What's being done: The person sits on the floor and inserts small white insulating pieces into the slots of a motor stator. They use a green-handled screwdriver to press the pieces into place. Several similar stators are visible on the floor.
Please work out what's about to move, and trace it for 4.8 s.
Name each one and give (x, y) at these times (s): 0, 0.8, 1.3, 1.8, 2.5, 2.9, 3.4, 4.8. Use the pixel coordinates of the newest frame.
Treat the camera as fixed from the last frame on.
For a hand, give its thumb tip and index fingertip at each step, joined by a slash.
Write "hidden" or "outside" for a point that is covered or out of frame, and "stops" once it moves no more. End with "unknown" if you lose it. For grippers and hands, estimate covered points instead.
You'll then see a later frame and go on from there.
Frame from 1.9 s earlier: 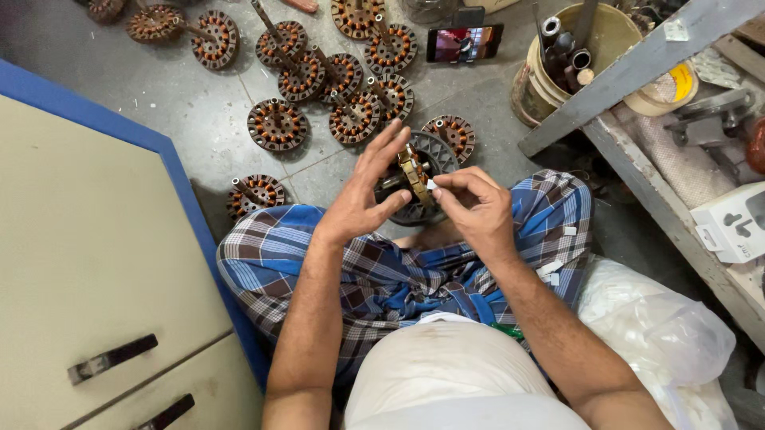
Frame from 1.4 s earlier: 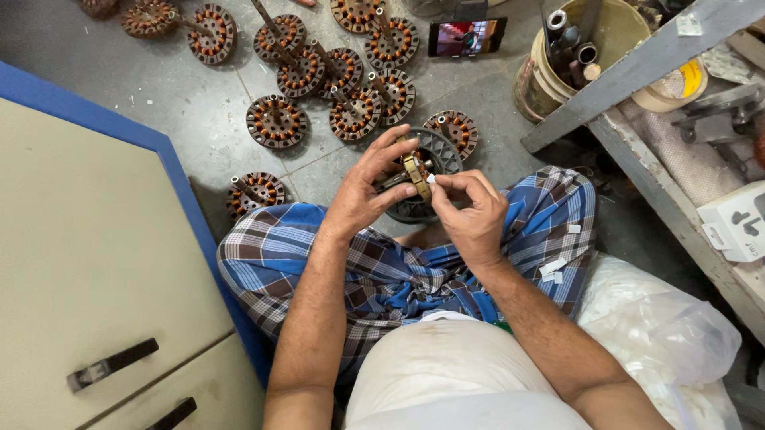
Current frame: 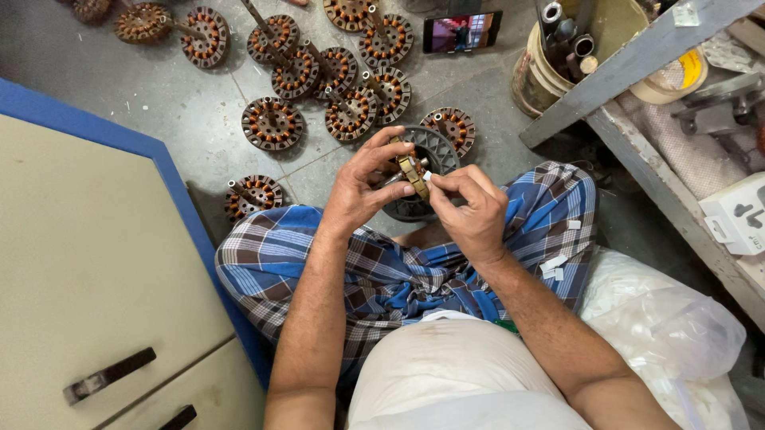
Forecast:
copper-wound stator with white inserts: (414, 176) (412, 177) (413, 175) (408, 167) stops
left hand: (418, 192)/(412, 145) (407, 183)/(409, 143) (407, 182)/(409, 143) (408, 187)/(389, 141) (406, 183)/(389, 144) (407, 183)/(397, 168) (404, 181)/(400, 170) (390, 176)/(395, 164)
right hand: (431, 182)/(434, 177) (435, 189)/(429, 178) (434, 183)/(428, 169) (431, 174)/(423, 162) (430, 170)/(421, 157) (427, 168)/(422, 163) (424, 171)/(420, 164) (419, 168)/(413, 160)

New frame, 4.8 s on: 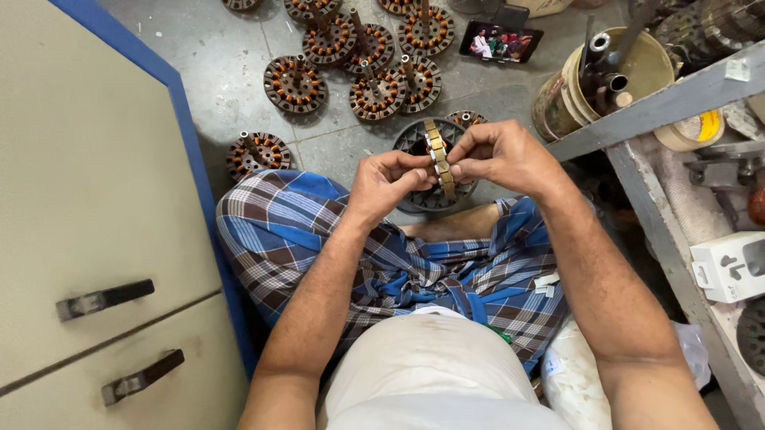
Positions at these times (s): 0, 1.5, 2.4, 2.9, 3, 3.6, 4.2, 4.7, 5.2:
copper-wound stator with white inserts: (440, 161) (443, 172) (448, 166) (447, 158) (448, 158) (446, 158) (429, 173) (427, 196) (428, 181)
left hand: (423, 171)/(429, 161) (435, 178)/(429, 166) (469, 208)/(444, 108) (478, 189)/(427, 107) (478, 189)/(427, 108) (477, 192)/(426, 109) (386, 179)/(422, 111) (366, 195)/(445, 124) (369, 177)/(436, 124)
right hand: (455, 169)/(451, 160) (457, 177)/(461, 169) (553, 215)/(561, 207) (549, 213)/(555, 204) (549, 213)/(556, 204) (550, 213)/(556, 203) (551, 215)/(557, 204) (560, 208)/(563, 197) (504, 230)/(509, 216)

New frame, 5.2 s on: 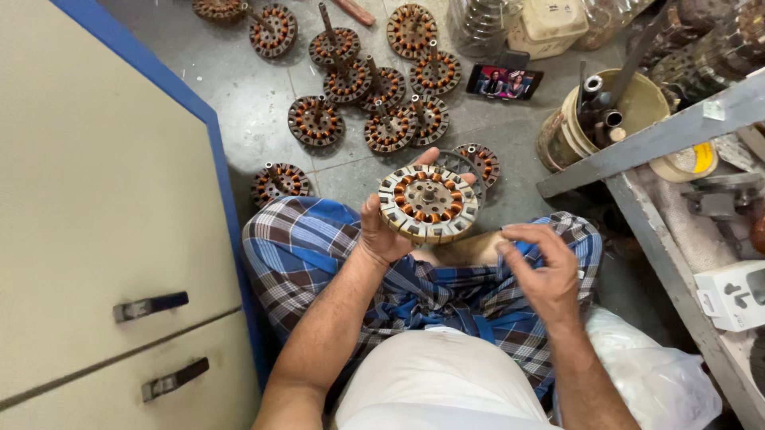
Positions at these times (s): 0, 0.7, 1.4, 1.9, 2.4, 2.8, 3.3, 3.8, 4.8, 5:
copper-wound stator with white inserts: (428, 202) (421, 159) (468, 123) (501, 103) (508, 111) (508, 123) stops
copper-wound stator with shaft: (476, 166) (476, 166) (476, 166) (476, 166) (476, 166) (476, 166) (476, 166) (486, 162) (441, 189) (433, 195)
left hand: (372, 197)/(436, 149) (363, 163)/(427, 147) (428, 156)/(450, 149) (412, 149)/(413, 134) (415, 154)/(416, 149) (419, 157)/(419, 155) (417, 155)/(415, 157) (417, 157)/(415, 158) (407, 162)/(401, 159) (405, 164)/(402, 160)
right hand: (502, 249)/(508, 236) (422, 214)/(434, 193) (502, 102)/(503, 105) (523, 82)/(531, 83) (522, 93)/(532, 91) (522, 107)/(533, 103) (489, 139)/(489, 122) (496, 156)/(507, 151) (458, 184)/(465, 172) (441, 193)/(450, 178)

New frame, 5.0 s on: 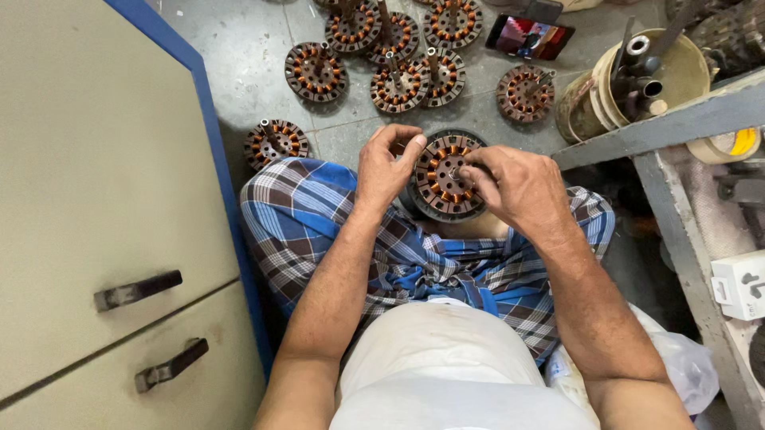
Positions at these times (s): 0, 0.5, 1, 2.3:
left hand: (421, 138)/(417, 133) (429, 181)/(437, 160) (445, 216)/(444, 202) (465, 317)/(465, 305)
right hand: (461, 173)/(472, 158) (470, 176)/(471, 150) (486, 202)/(489, 187) (553, 134)/(559, 124)

